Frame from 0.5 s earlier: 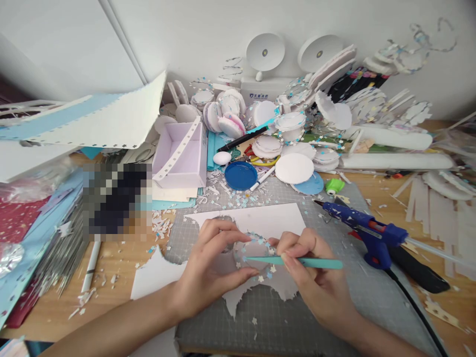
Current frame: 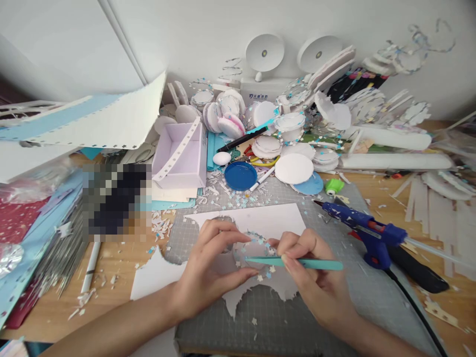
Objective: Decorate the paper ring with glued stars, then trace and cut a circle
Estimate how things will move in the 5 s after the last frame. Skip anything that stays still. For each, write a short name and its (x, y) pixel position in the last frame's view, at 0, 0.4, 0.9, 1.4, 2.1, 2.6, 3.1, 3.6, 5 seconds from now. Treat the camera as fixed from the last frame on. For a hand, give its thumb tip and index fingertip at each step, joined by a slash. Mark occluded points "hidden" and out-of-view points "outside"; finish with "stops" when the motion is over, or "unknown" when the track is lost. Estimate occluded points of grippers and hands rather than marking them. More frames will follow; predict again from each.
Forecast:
star-decorated paper ring: (253, 257) (254, 258) (255, 258) (256, 258) (254, 259) (255, 259) (254, 259) (251, 257) (254, 240)
teal tweezers: (297, 263) (296, 264) (297, 268) (297, 270) (296, 267) (295, 264) (294, 264) (323, 245) (316, 272)
right hand: (287, 253)/(293, 262) (285, 254)/(290, 263) (283, 257)/(289, 264) (283, 263)/(286, 269) (286, 259)/(289, 267) (286, 255)/(289, 263) (284, 256)/(287, 263) (339, 227)/(327, 248) (276, 255)/(282, 271)

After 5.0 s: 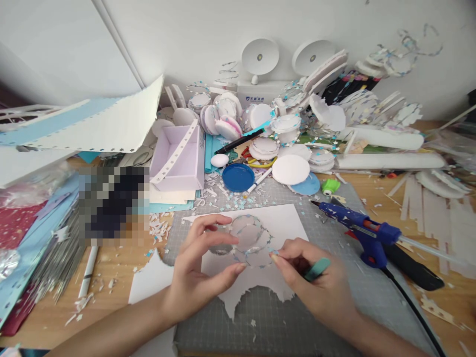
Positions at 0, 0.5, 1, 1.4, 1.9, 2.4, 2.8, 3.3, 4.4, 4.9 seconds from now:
star-decorated paper ring: (251, 241) (254, 239) (254, 239) (255, 241) (255, 242) (254, 245) (248, 257) stops
teal tweezers: (312, 272) (310, 277) (309, 276) (308, 270) (308, 269) (308, 264) (302, 266) (321, 250) (278, 209) (283, 209)
left hand: (242, 262)/(239, 242) (243, 260)/(244, 252) (239, 254)/(243, 252) (242, 253)/(245, 257) (241, 249)/(246, 249) (232, 240)/(233, 243) (260, 306)/(252, 227) (257, 285)/(254, 239) (257, 284)/(254, 236) (253, 282)/(256, 238)
right hand: (273, 256)/(280, 272) (270, 261)/(276, 277) (269, 261)/(275, 278) (268, 256)/(276, 272) (269, 255)/(277, 271) (272, 250)/(280, 263) (265, 252)/(277, 268) (293, 217)/(283, 230) (267, 208)/(269, 208) (271, 205)/(273, 209)

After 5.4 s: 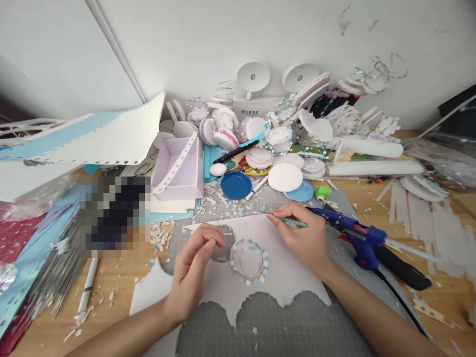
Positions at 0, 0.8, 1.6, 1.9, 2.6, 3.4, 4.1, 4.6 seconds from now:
teal tweezers: (284, 219) (294, 219) (285, 250) (285, 252) (240, 277) (227, 302) (231, 306) (233, 309)
blue hot glue gun: (355, 234) (355, 234) (355, 234) (355, 234) (355, 234) (355, 232) (316, 226) (304, 237)
left hand: (211, 240)/(224, 250) (219, 239)/(230, 245) (236, 255)/(241, 258) (236, 255)/(242, 258) (239, 274)/(248, 296) (232, 264)/(232, 293) (242, 270)/(232, 302) (243, 278)/(228, 309)
right hand: (273, 215)/(275, 220) (278, 216)/(284, 221) (273, 253)/(283, 252) (272, 254)/(283, 256) unknown

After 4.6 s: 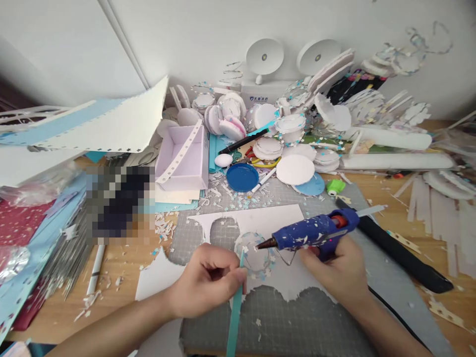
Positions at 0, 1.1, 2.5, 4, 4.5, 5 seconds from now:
teal tweezers: (237, 302) (213, 263) (231, 281) (224, 287) (217, 288) (217, 288)
blue hot glue gun: (314, 232) (313, 212) (300, 222) (297, 223) (311, 235) (310, 235)
left hand: (249, 272)/(232, 302) (224, 232)/(207, 244) (242, 257)/(238, 288) (241, 261)/(230, 291) (234, 257)/(209, 273) (235, 259)/(209, 273)
right hand: (303, 243)/(313, 252) (299, 229)/(307, 227) (289, 241)/(295, 240) (286, 242)/(293, 240) (304, 244)/(314, 254) (304, 242)/(315, 256)

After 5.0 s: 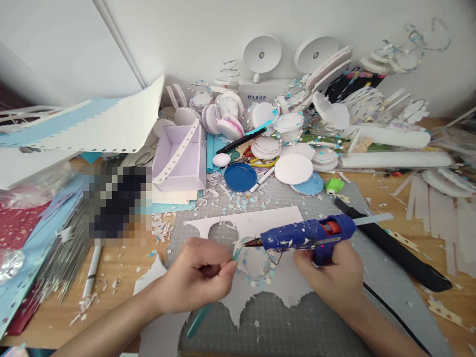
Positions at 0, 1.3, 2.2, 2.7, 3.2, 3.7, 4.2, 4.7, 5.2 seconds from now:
star-decorated paper ring: (256, 263) (256, 263) (256, 263) (256, 263) (256, 263) (256, 263) (256, 263) (248, 256) (247, 260)
teal tweezers: (213, 292) (213, 295) (210, 287) (210, 276) (214, 282) (219, 278) (332, 234) (308, 260) (300, 264)
blue hot glue gun: (308, 235) (310, 238) (398, 230) (394, 237) (387, 248) stops
small white paper star: (243, 244) (244, 247) (233, 233) (226, 222) (225, 224) (219, 222) (270, 221) (252, 263) (246, 266)
left hand: (232, 261)/(205, 276) (232, 264)/(205, 278) (228, 249)/(219, 283) (220, 235)/(229, 264) (224, 237)/(234, 264) (224, 233)/(201, 259) (259, 314)/(257, 235) (258, 287)/(256, 237) (258, 288)/(258, 238)
right hand: (302, 243)/(313, 256) (307, 246)/(318, 265) (377, 237)/(395, 233) unknown

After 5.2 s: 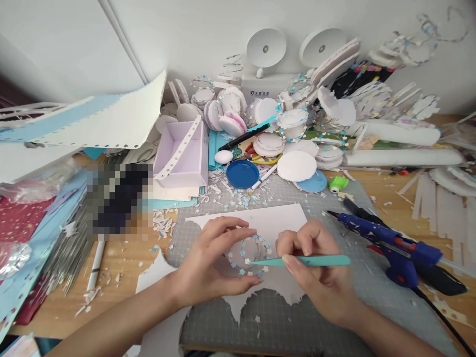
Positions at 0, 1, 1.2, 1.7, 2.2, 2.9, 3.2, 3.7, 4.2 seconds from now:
star-decorated paper ring: (248, 256) (250, 260) (251, 261) (251, 260) (250, 259) (246, 250) (249, 251) (257, 243) (253, 240)
teal tweezers: (303, 261) (299, 260) (294, 255) (295, 253) (293, 253) (331, 235) (311, 240) (309, 233) (308, 243)
small white paper star: (248, 262) (247, 266) (248, 267) (247, 266) (250, 265) (241, 256) (243, 258) (257, 247) hidden
left hand: (259, 284)/(260, 235) (260, 287)/(261, 236) (262, 292)/(262, 239) (262, 295)/(261, 238) (262, 292)/(259, 235) (259, 284)/(250, 225) (260, 285)/(251, 226) (226, 224)/(230, 220) (248, 243)/(244, 254)
right hand: (289, 251)/(309, 260) (286, 250)/(302, 256) (283, 246)/(299, 252) (285, 245)/(301, 251) (285, 243)/(300, 249) (332, 205)/(331, 233) (283, 233)/(280, 246) (277, 231)/(279, 246) (271, 235)/(271, 249)

